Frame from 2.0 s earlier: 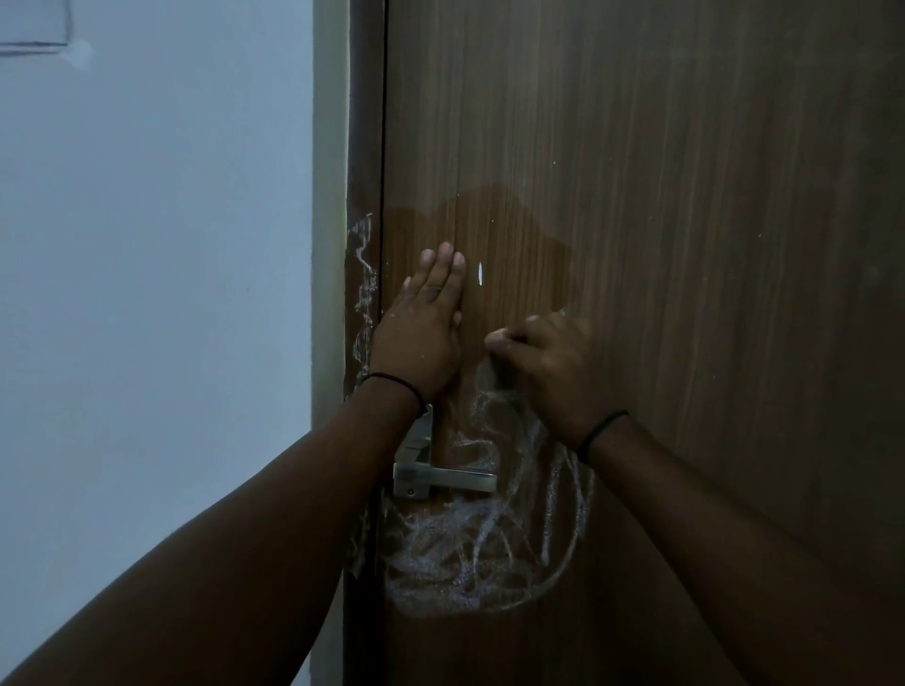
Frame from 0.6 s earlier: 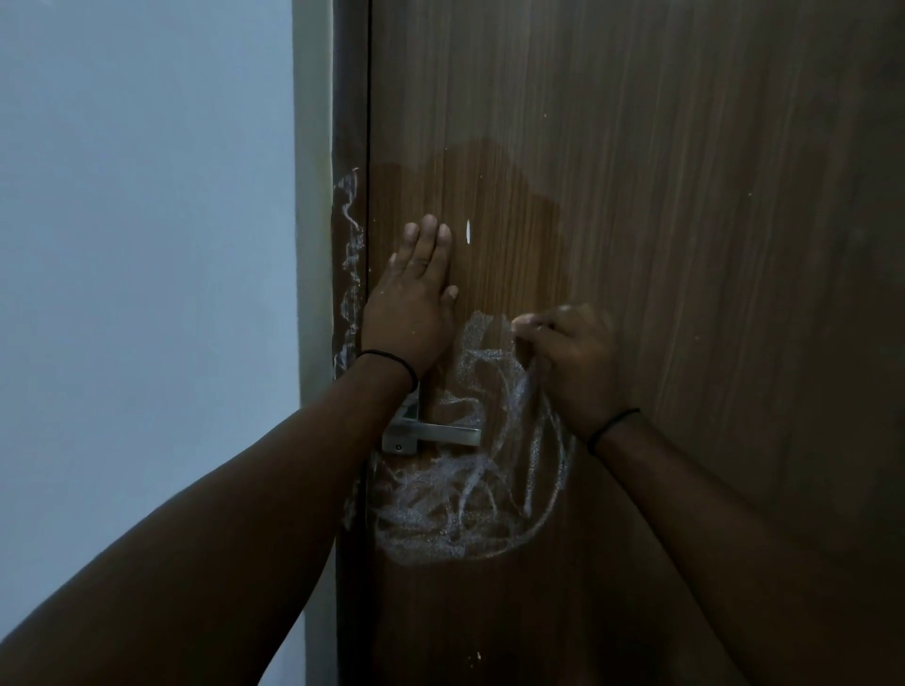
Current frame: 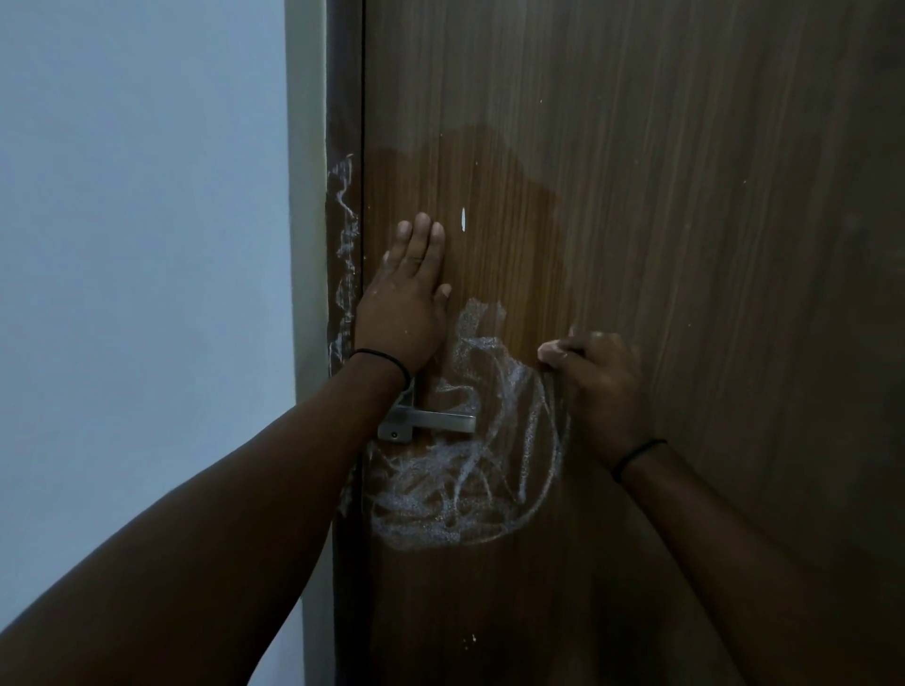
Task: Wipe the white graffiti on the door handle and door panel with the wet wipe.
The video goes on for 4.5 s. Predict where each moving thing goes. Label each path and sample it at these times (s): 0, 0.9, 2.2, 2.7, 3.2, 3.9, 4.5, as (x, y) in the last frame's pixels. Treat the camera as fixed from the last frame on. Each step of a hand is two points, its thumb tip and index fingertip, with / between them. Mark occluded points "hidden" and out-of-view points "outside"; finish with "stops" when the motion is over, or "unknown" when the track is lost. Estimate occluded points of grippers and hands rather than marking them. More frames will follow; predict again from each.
small crumpled pinkish-white wet wipe: (550, 351) (549, 311) (502, 352) (511, 391) (542, 410) (527, 423) (509, 361)
left hand: (442, 283)/(430, 223) (439, 292)/(429, 235) (418, 309)/(428, 245) (459, 307)/(425, 249) (484, 331)/(424, 253) (490, 346)/(425, 256) (459, 329)/(427, 264)
right hand: (557, 368)/(555, 351) (563, 321)/(551, 314) (510, 365)/(499, 356) (521, 407)/(514, 395) (548, 428)/(542, 414) (531, 434)/(529, 428) (518, 370)/(512, 367)

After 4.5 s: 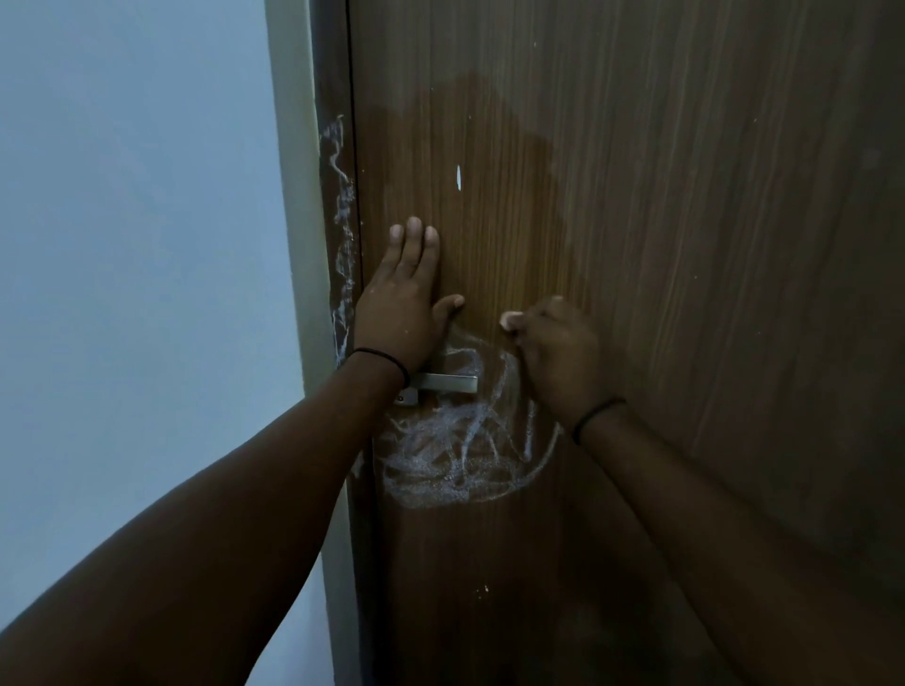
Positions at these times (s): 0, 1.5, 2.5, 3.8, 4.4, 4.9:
small crumpled pinkish-white wet wipe: (511, 321) (514, 373) (521, 324) (562, 408) (545, 435) (524, 412)
left hand: (459, 291)/(425, 226) (430, 294)/(424, 234) (518, 333)/(514, 336) (559, 407)/(554, 424) (542, 438)/(538, 440) (518, 422)/(518, 419)
right hand: (519, 330)/(513, 327) (525, 372)/(521, 380) (592, 277)/(603, 226) (598, 298)/(611, 250) (598, 304)/(611, 256) (593, 334)/(614, 286)

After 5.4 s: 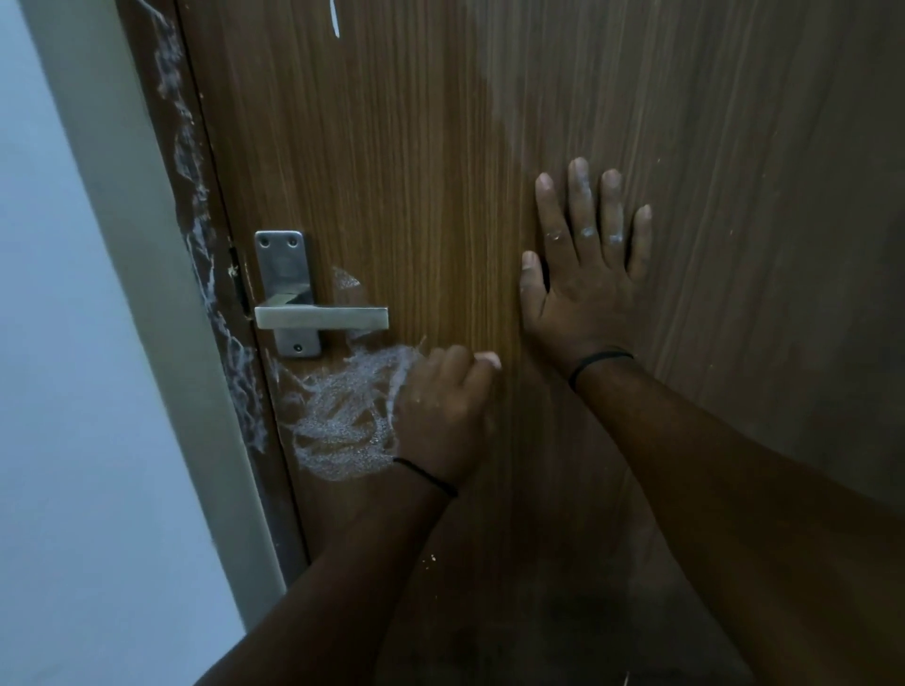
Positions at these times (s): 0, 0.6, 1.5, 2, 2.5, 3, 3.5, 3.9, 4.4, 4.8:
small crumpled pinkish-white wet wipe: (488, 361) (457, 389) (440, 388) (418, 355) (375, 351) (377, 364) (363, 338) (377, 334) (395, 328) (382, 305)
left hand: (482, 368)/(482, 367) (451, 389)/(450, 400) (435, 396)/(433, 401) (414, 358)/(412, 379) (375, 354)/(377, 361) (376, 371)/(376, 372) (358, 347)/(363, 355) (361, 343)/(366, 351) (413, 386)/(387, 331) (420, 367)/(385, 316)
right hand: (536, 248)/(558, 179) (537, 259)/(557, 195) (538, 262)/(559, 196) (535, 281)/(558, 216) (536, 279)/(559, 215) (531, 290)/(558, 225) (464, 260)/(476, 191) stops

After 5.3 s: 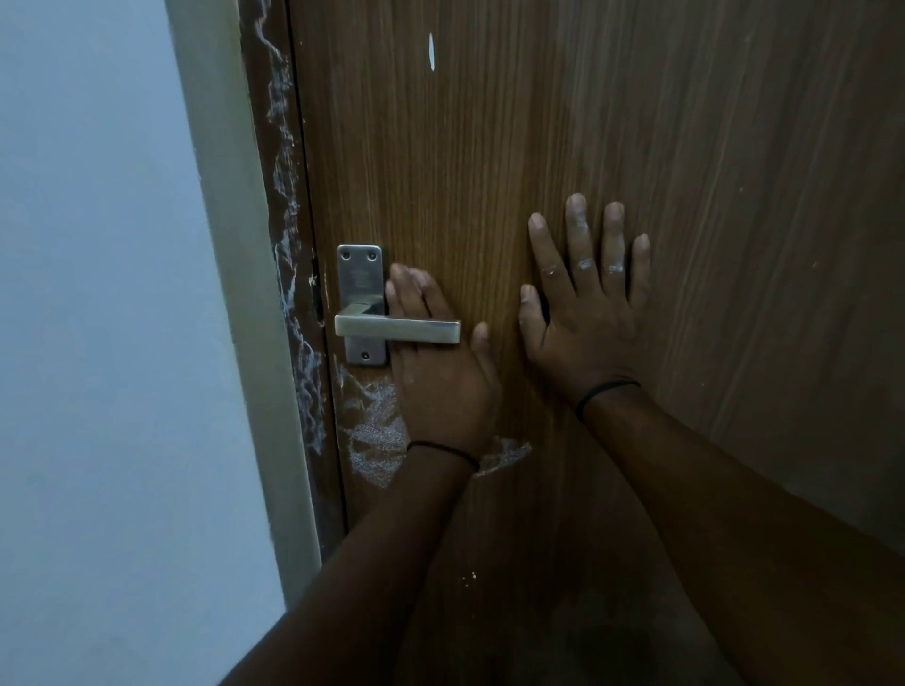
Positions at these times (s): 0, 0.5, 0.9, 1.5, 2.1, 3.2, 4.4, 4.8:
small crumpled pinkish-white wet wipe: (419, 279) (423, 289) (425, 391) (459, 391) (472, 415) (517, 439) (441, 431) (453, 462)
left hand: (476, 326)/(414, 282) (475, 338)/(420, 291) (442, 442)/(421, 390) (479, 448)/(462, 394) (472, 475)/(467, 417) (519, 508)/(522, 448) (454, 492)/(446, 436) (462, 519)/(454, 463)
right hand: (535, 280)/(550, 217) (534, 281)/(549, 218) (536, 294)/(551, 231) (537, 292)/(551, 231) (539, 295)/(551, 234) (555, 329)/(562, 273) (554, 349)/(562, 296) (556, 351)/(566, 295)

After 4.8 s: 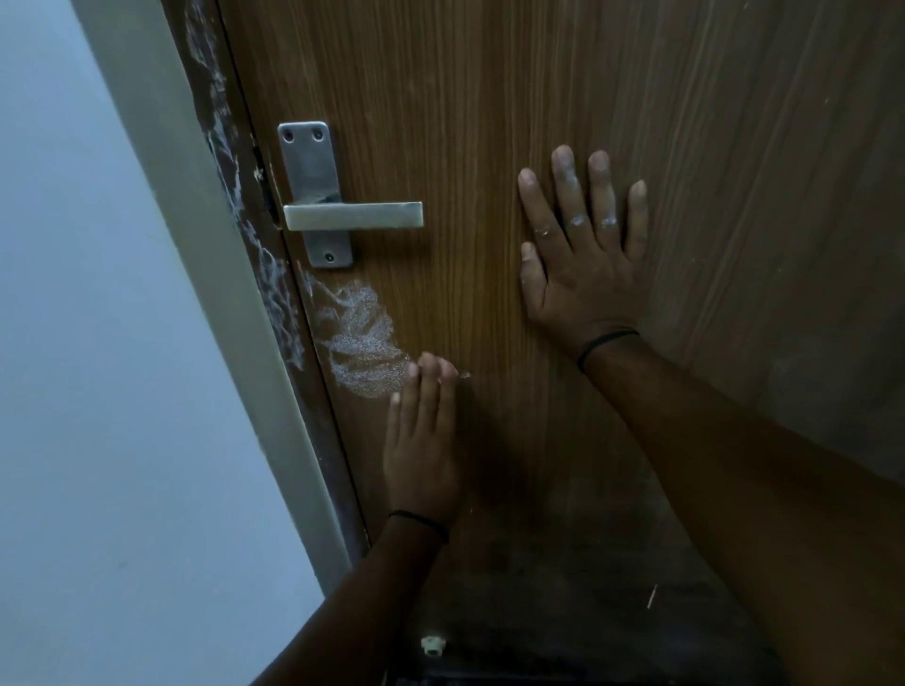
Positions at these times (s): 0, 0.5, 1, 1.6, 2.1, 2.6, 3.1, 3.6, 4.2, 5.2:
small crumpled pinkish-white wet wipe: (438, 368) (431, 382) (467, 368) (384, 312) (382, 311) (384, 321) (345, 313) (365, 303) (374, 352) (402, 365)
left hand: (452, 422)/(439, 368) (443, 439)/(429, 384) (459, 429)/(463, 370) (395, 365)/(380, 306) (375, 325)/(379, 307) (377, 324)/(377, 309) (291, 361)/(305, 347) (293, 371)/(309, 353) (305, 373)/(315, 356) (323, 416)/(327, 396)
right hand: (535, 237)/(543, 169) (532, 237)/(540, 171) (534, 236)/(542, 171) (536, 250)/(542, 183) (406, 333)/(392, 317) (391, 328)/(383, 312) (357, 320)/(361, 328) (380, 309)/(381, 311) (384, 356)/(391, 361) (418, 369)/(416, 372)

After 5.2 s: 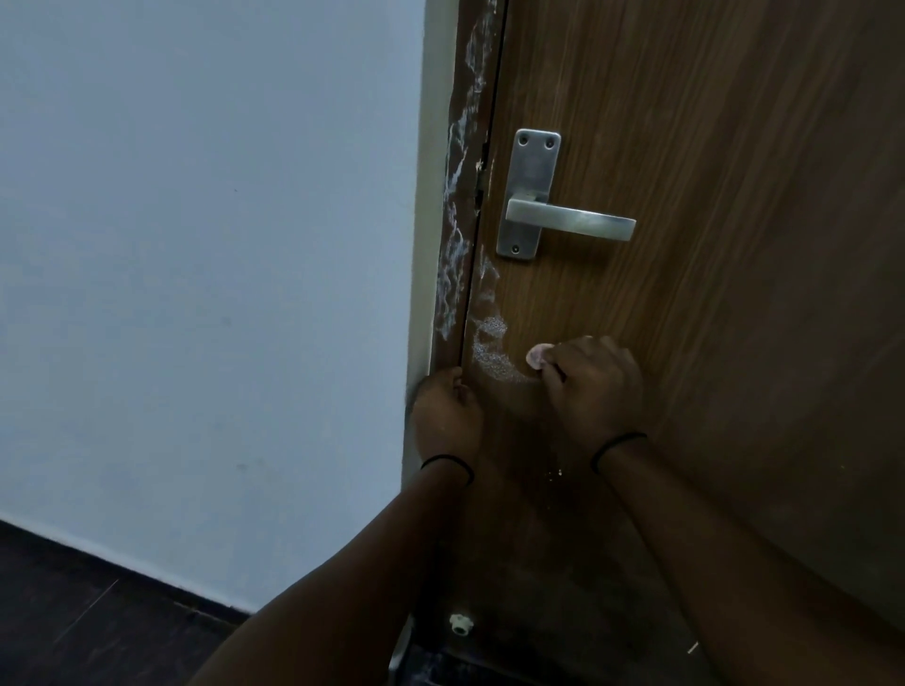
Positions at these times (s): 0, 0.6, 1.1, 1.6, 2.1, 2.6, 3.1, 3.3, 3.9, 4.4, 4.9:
small crumpled pinkish-white wet wipe: (540, 356) (506, 395) (507, 361) (487, 330) (478, 312) (462, 310) (477, 285) (485, 266) (501, 270) (462, 324) hidden
left hand: (457, 383)/(459, 368) (449, 390)/(457, 370) (449, 392)/(461, 371) (444, 394)/(456, 370) (446, 386)/(455, 365) (445, 384)/(457, 365) (457, 344)/(467, 333) (486, 312)/(479, 268) (518, 332)/(497, 268) (494, 354)/(455, 315) (504, 340)/(451, 310)
right hand: (554, 364)/(552, 366) (515, 394)/(513, 400) (517, 360)/(520, 371) (501, 334)/(498, 340) (489, 315)/(486, 319) (475, 313)/(468, 317) (490, 289)/(496, 299) (501, 282)/(496, 264) (617, 251)/(609, 217) (572, 260)/(595, 199) (573, 260)/(596, 200)

